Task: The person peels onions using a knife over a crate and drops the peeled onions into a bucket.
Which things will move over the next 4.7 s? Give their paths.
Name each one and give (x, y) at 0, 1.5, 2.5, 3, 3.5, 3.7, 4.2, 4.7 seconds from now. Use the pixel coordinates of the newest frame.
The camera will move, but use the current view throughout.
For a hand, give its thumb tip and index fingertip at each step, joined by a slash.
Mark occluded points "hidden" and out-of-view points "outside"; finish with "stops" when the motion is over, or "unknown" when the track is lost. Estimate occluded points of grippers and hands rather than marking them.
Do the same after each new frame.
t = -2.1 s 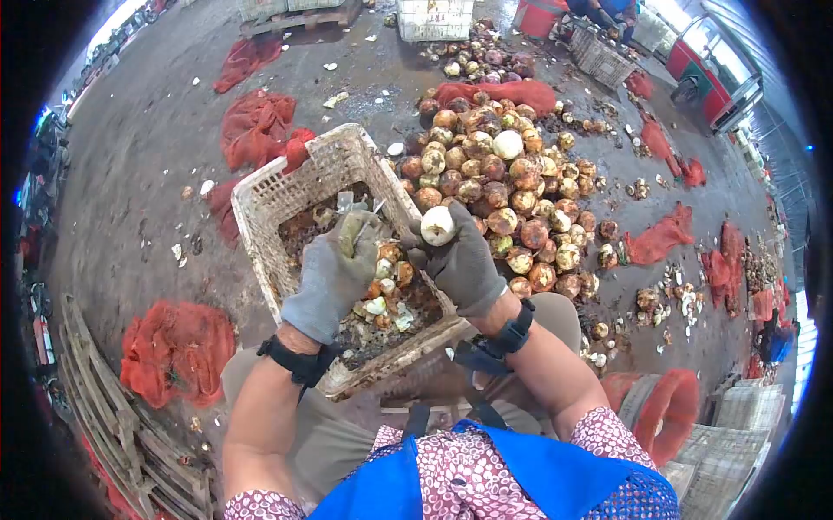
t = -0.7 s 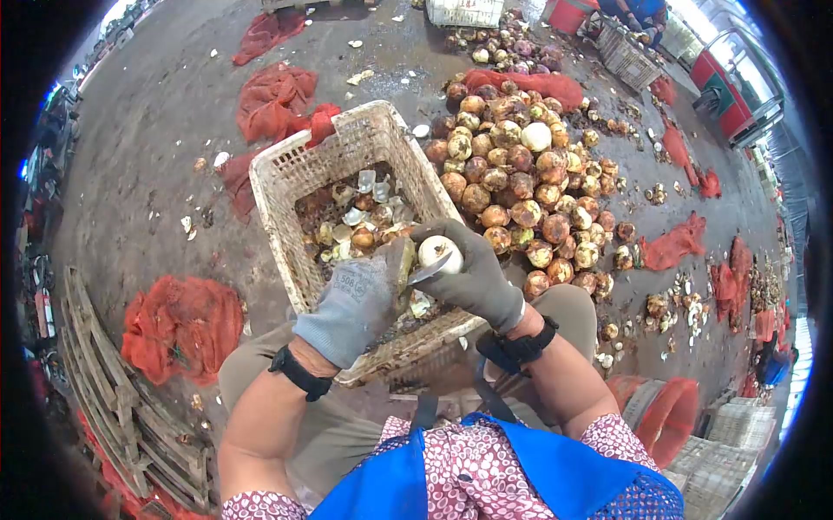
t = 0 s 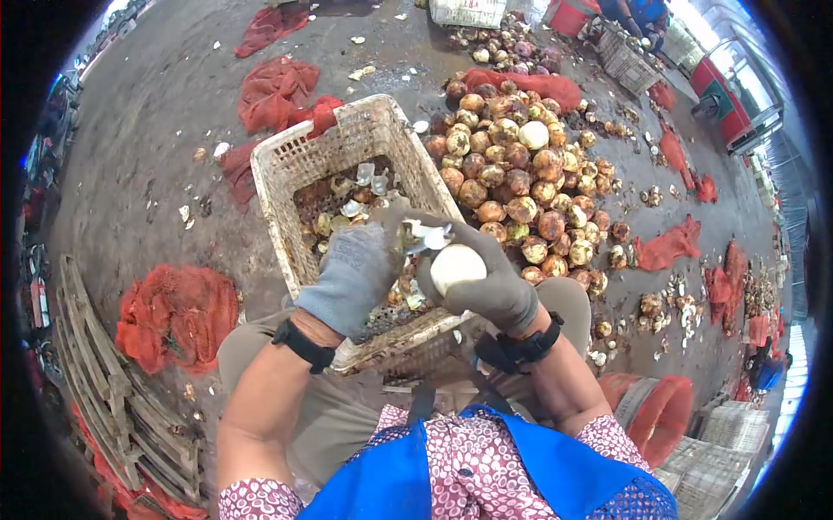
small curved knife: (419, 247) hidden (423, 187) (398, 209) (433, 243) (434, 245) (415, 248) hidden
large pale yellow onion: hidden hidden (502, 183) (461, 206) (487, 208) (485, 217) (469, 236) (465, 237)
left hand: (395, 249)/(399, 205) (389, 291)/(377, 279) (464, 193)/(460, 174) (414, 230)/(404, 199) (431, 242)/(435, 198) (429, 247)/(440, 208) (398, 252)/(408, 211) (405, 241)/(418, 183)
right hand: (440, 297)/(416, 219) (578, 254)/(592, 242) (492, 215)/(485, 144) (458, 224)/(456, 166) (473, 244)/(485, 168) (472, 251)/(484, 177) (485, 253)/(448, 194) (510, 204)/(449, 196)

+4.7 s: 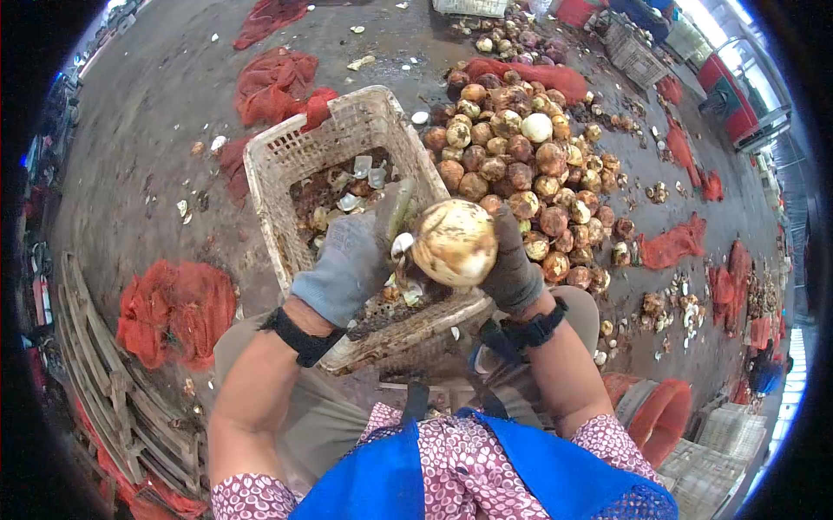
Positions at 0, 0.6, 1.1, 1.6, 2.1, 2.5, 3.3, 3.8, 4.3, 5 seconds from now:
small curved knife: hidden hidden (393, 243) (380, 210) (367, 177) (404, 214) (392, 182) (393, 182) (395, 183) (415, 198)
large pale yellow onion: (456, 242) (452, 241) (449, 245) (443, 247) (431, 236) (416, 246) (446, 176) (444, 224) (439, 239) (434, 215)
left hand: (396, 242)/(408, 182) (395, 240)/(403, 201) (408, 264)/(420, 221) (398, 222)/(399, 202) (394, 201)/(390, 175) (413, 266)/(415, 217) (416, 209)/(394, 164) (434, 260)/(448, 198) (408, 217)/(428, 201) (435, 219)/(428, 169)
right hand: (505, 208)/(440, 196) (451, 252)/(438, 199) (470, 246)/(429, 210) (463, 259)/(420, 209) (422, 268)/(427, 181) (409, 283)/(396, 184) (482, 172)/(446, 154) (426, 223)/(418, 193) (424, 263)/(419, 209) (466, 196)/(412, 190)

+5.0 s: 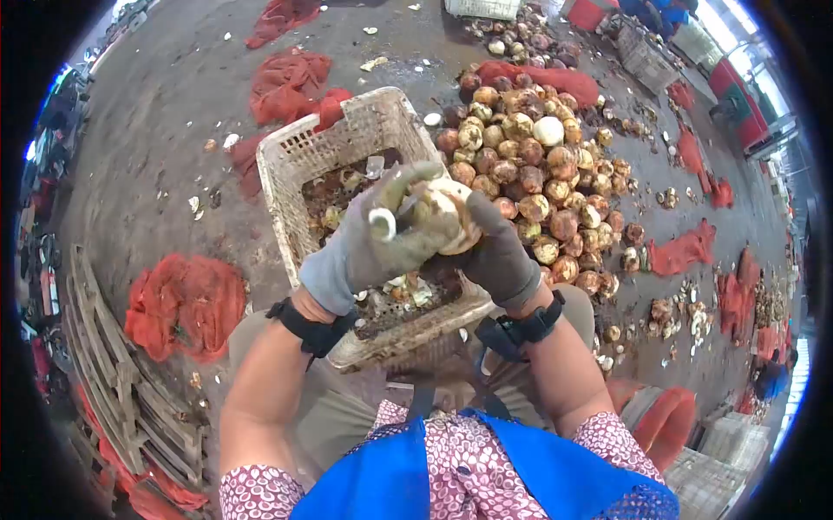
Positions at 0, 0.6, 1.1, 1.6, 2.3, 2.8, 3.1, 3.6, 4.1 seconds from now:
small curved knife: (426, 199) (443, 213) (443, 229) (483, 221) (404, 193) (419, 222) (427, 237) (386, 178) (430, 228)
large pale yellow onion: (444, 216) (486, 197) (464, 222) (465, 245) (469, 207) (484, 203) (457, 217) (450, 223) (434, 255)
left hand: (445, 220)/(439, 171) (422, 231)/(442, 184) (405, 244)/(421, 180) (455, 257)/(472, 196) (404, 220)/(404, 199) (376, 249)/(379, 238) (384, 255)/(401, 202) (401, 209)/(406, 170) (411, 265)/(429, 235)
right hand: (476, 198)/(423, 191) (492, 205)/(477, 164) (459, 233)/(449, 188) (494, 205)/(444, 207) (447, 234)/(468, 181) (463, 226)/(477, 181) (446, 239)/(446, 198) (450, 235)/(432, 204) (427, 289)/(411, 246)

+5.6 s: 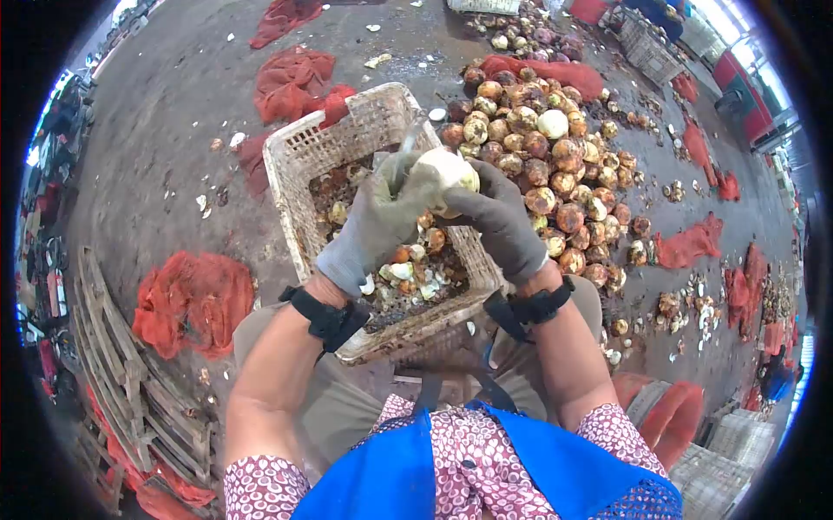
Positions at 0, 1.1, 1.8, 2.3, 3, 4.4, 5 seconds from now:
small curved knife: (404, 156) hidden (402, 155) (439, 181) hidden (400, 204) (426, 218)
large pale yellow onion: (444, 181) (483, 187) (465, 183) (460, 191) (455, 195) hidden hidden
left hand: (436, 178)/(435, 167) (406, 161)/(396, 143) (438, 168)/(439, 172) (440, 205)/(441, 175) (421, 164)/(425, 149) (416, 213)/(407, 195) (438, 229)/(432, 203)
right hand: (453, 188)/(449, 165) (515, 165)/(477, 159) (458, 170)/(457, 170) (443, 188)/(447, 178) (468, 176)/(441, 171) (683, 426)/(675, 431) (657, 318)/(669, 309)

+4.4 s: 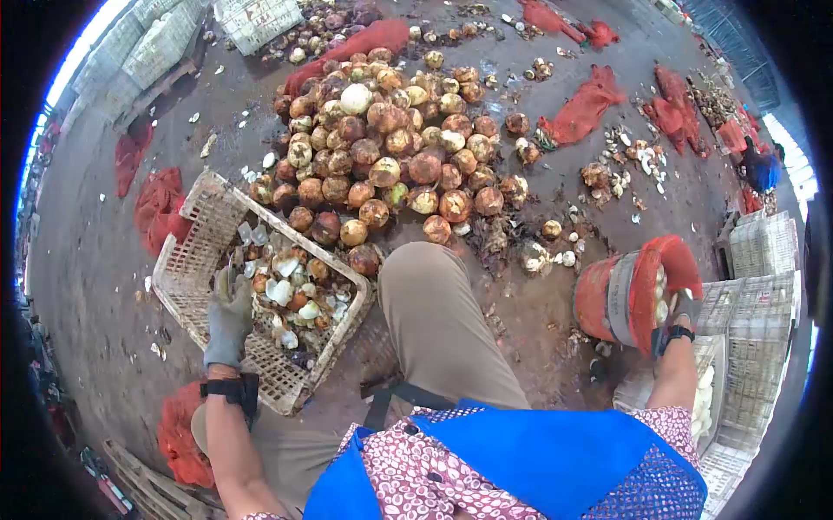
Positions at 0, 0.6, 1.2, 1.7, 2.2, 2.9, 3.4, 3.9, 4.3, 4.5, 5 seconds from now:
small curved knife: (230, 278) (252, 276) (258, 276) (220, 265) (192, 294) (241, 297) (253, 305) (247, 316) (243, 296) (230, 292) (199, 282)
large brown-yellow onion: (353, 233) (353, 233) (313, 217) (250, 192) (222, 310) (224, 268) (225, 298) (223, 322) (213, 295) (229, 304) (221, 308)
left hand: (243, 279)/(235, 266) (264, 279)/(254, 260) (260, 276)/(246, 245) (241, 265)/(233, 237) (206, 293)/(208, 284) (240, 319)/(234, 298) (244, 334)/(231, 298) (234, 312)/(215, 271) (231, 303)/(209, 266) (244, 313)/(241, 282) (222, 298)/(223, 283)
right hand: (685, 281)/(680, 291) (558, 207)/(566, 189) (342, 240)/(339, 232) (267, 220)/(249, 161) (245, 339)/(211, 283) (239, 294)/(218, 243) (233, 315)/(226, 273) (233, 306)/(224, 296) (228, 320)/(208, 261) (246, 328)/(224, 280) (222, 320)/(210, 259)

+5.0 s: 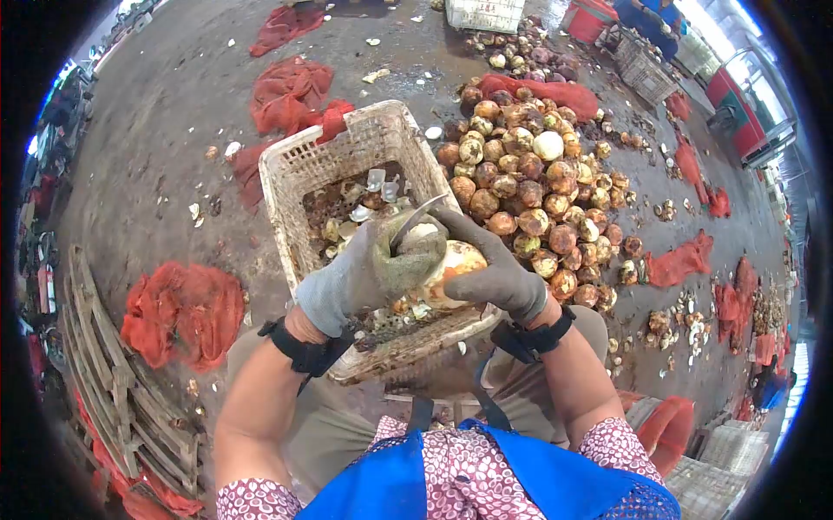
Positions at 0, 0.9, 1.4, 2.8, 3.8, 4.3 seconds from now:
small curved knife: (413, 220) (427, 238) (433, 246) (390, 216) (386, 250) (396, 263)
large brown-yellow onion: (453, 272) (459, 221) (452, 236) (477, 242) (443, 233) (466, 217)
left hand: (439, 257)/(438, 240) (371, 209)/(356, 185) (406, 266)/(405, 225) (407, 238)/(400, 216) (388, 255)/(392, 254) (385, 285)/(379, 259)
right hand: (449, 285)/(431, 204) (488, 197)/(447, 196) (444, 259)/(436, 201) (518, 193)/(452, 204) (421, 261)/(440, 203) (465, 238)/(461, 175)

